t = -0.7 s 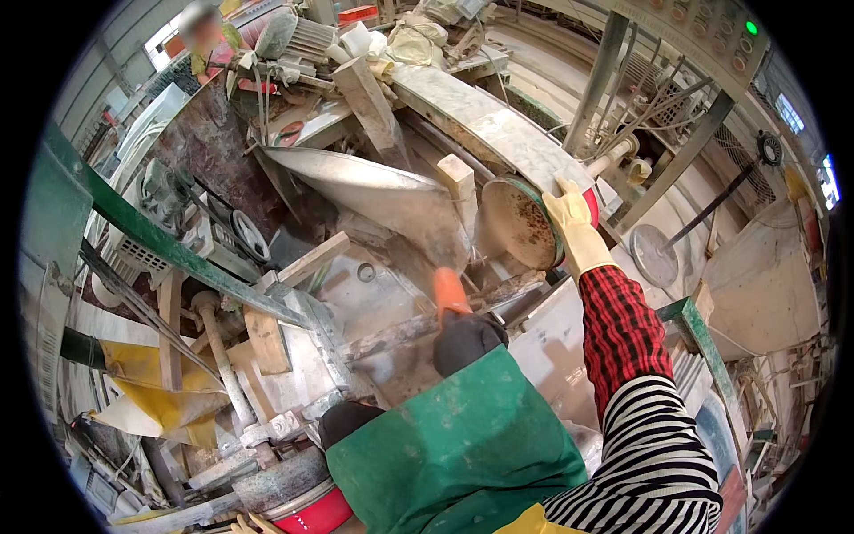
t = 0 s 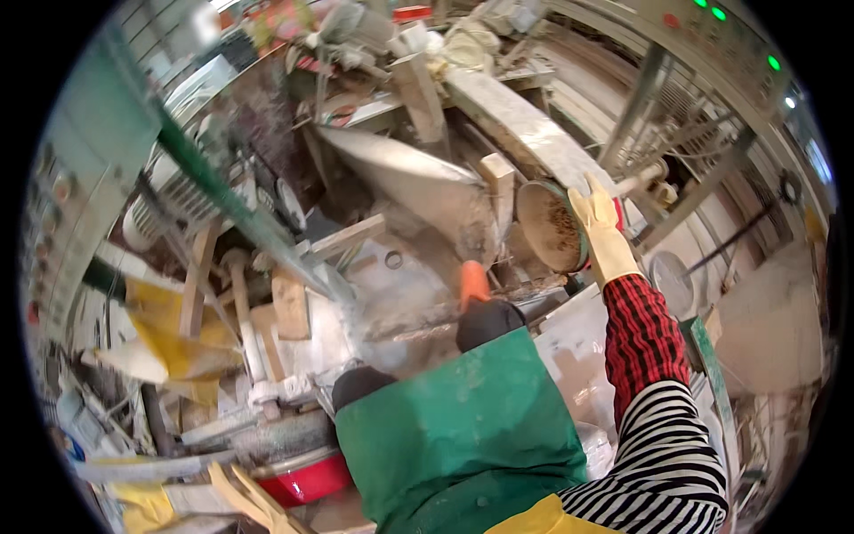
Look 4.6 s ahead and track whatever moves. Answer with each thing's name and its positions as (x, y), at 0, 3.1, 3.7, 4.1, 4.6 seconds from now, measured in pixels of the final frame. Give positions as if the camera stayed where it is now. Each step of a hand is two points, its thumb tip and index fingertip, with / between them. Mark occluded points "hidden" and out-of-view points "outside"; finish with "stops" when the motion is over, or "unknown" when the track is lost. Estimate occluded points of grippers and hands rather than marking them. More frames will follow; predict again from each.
pale marble tile: hidden hidden (235, 495) (242, 488) (227, 454)
left hand: (233, 472)/(210, 461) (342, 473)/(327, 458) (337, 426)/(332, 424) (341, 423)/(339, 424) (355, 453)/(351, 432)
right hand: (574, 189)/(588, 173) (288, 489)/(253, 462) (252, 507)/(218, 485) (253, 503)/(221, 482) (264, 461)/(224, 437)

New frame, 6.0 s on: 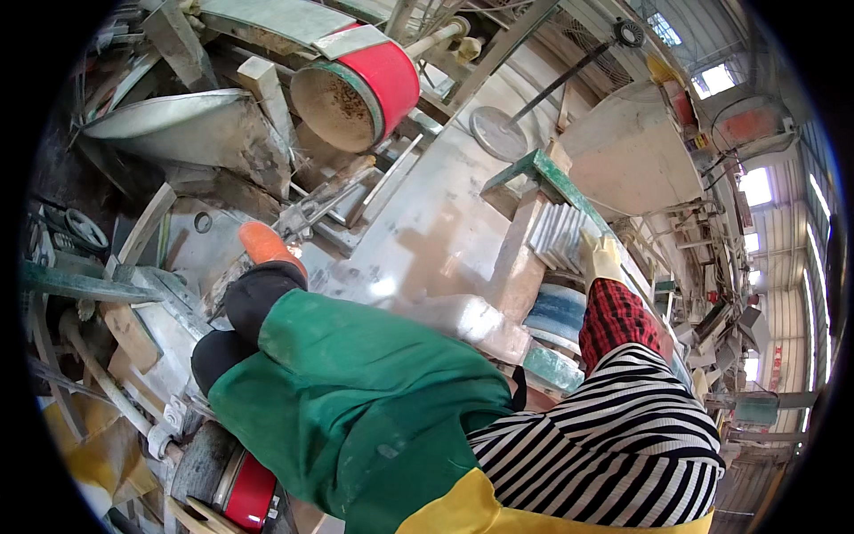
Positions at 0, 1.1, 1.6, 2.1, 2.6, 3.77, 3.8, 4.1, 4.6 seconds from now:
left hand: (196, 507)/(175, 501) (210, 494)/(179, 497) outside outside (225, 531)/outside (228, 527)/(214, 532) (228, 527)/(214, 532) (228, 525)/(212, 530) (230, 519)/(213, 526)
right hand: (586, 235)/(591, 234) (174, 261)/(175, 262) (172, 258)/(173, 258) (171, 269)/(173, 270) (172, 276)/(173, 274) (172, 283)/(172, 282) stops

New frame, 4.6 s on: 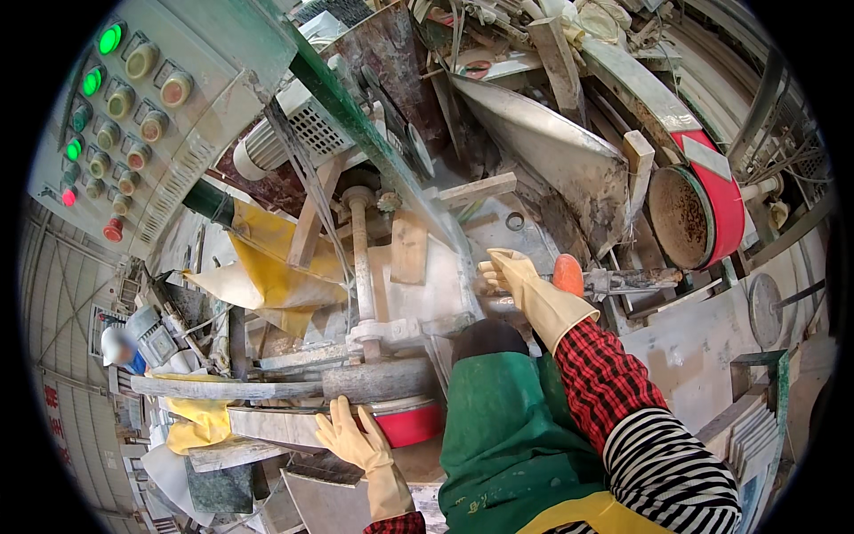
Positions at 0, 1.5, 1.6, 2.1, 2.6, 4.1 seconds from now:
pale marble tile: hidden (367, 429) (367, 429) (367, 429) (369, 436) (505, 223)
left hand: (361, 411)/(343, 400) (392, 411)/(369, 398) (394, 411)/(371, 398) (407, 415)/(385, 397) (418, 417)/(401, 399) (447, 234)/(454, 230)
right hand: (492, 252)/(488, 252) (490, 253)/(488, 253) (489, 254)/(487, 253) (489, 255)/(487, 253) (346, 444)/(322, 405) (534, 223)/(518, 201)

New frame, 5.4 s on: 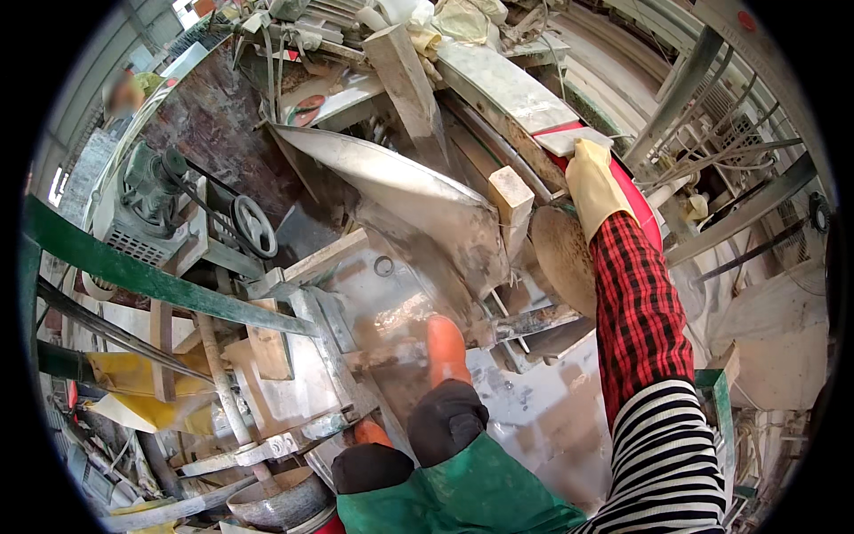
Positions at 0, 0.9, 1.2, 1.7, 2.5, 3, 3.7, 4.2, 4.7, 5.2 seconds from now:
pale marble tile: hidden (256, 434) (361, 291) (582, 156) (595, 155) (595, 155) (595, 155) hidden hidden hidden
pale marble tile: hidden hidden hidden hidden (224, 458) (598, 182) (614, 178) stops
pale marble tile: hidden hidden hidden hidden hidden hidden hidden (233, 479) (587, 257) (627, 201)
left hand: (247, 524)/(240, 518) (237, 426)/(241, 404) (222, 426)/(196, 405) outside (201, 432)/(189, 415) (224, 527)/(202, 521) (237, 528)/(223, 529) (260, 493)/(208, 463) (229, 499)/(209, 480) (234, 527)/(218, 526)
right hand: (577, 157)/(574, 154) (317, 347)/(310, 297) (389, 274)/(389, 227) (577, 173)/(584, 172) (231, 462)/(232, 447) (591, 185)/(604, 173) (592, 199)/(600, 191) (260, 432)/(257, 397) (556, 221)/(560, 200) (625, 218)/(627, 219)

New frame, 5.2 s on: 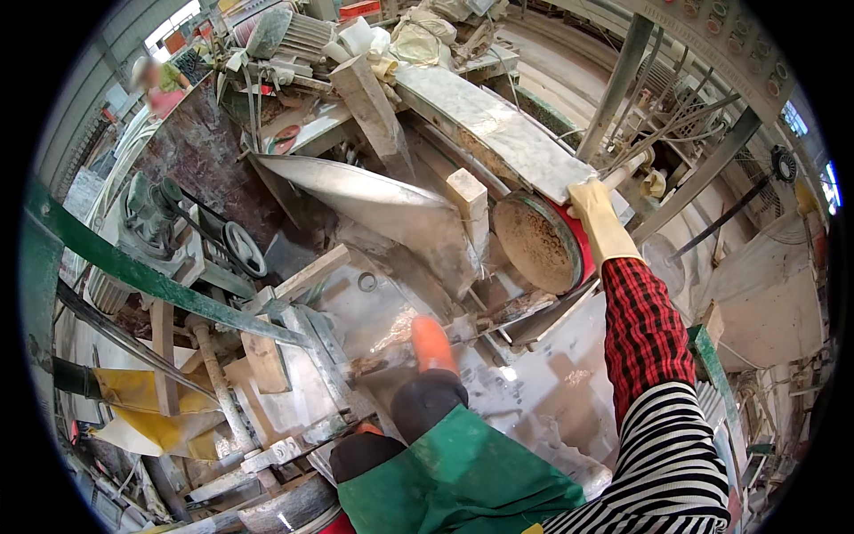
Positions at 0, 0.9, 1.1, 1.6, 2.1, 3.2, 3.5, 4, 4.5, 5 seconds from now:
pale marble tile: (567, 180) (540, 220) stops
left hand: outside outside outside outside outside outside (244, 533)/(231, 532) outside (251, 533)/(237, 532) (256, 531)/(241, 531)
right hand: (578, 201)/(580, 202) (380, 312)/(380, 303) (375, 311)/(378, 304) (375, 316)/(373, 308) (373, 320)/(370, 310) stops

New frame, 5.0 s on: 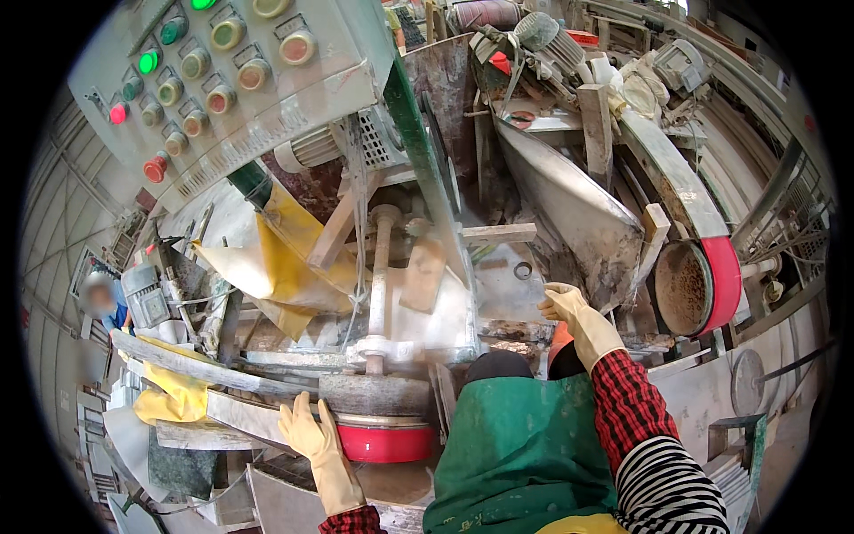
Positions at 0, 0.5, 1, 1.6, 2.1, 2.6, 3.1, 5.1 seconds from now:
pale marble tile: hidden (309, 431) (309, 431) (313, 434) (299, 435) (396, 341) (712, 243) (711, 224)
left hand: (321, 404)/(305, 396) (329, 403)/(311, 395) (335, 405)/(318, 394) (335, 417)/(312, 407) (317, 430)/(285, 415) (410, 392)/(377, 333) (305, 410)/(289, 401) (303, 428)/(281, 412)
right hand: (545, 289)/(543, 284) (545, 290)/(543, 284) (544, 290)/(542, 284) (545, 289)/(543, 284) (490, 299)/(483, 286) (387, 344)/(386, 315) (706, 249)/(716, 242) (427, 328)/(419, 313)

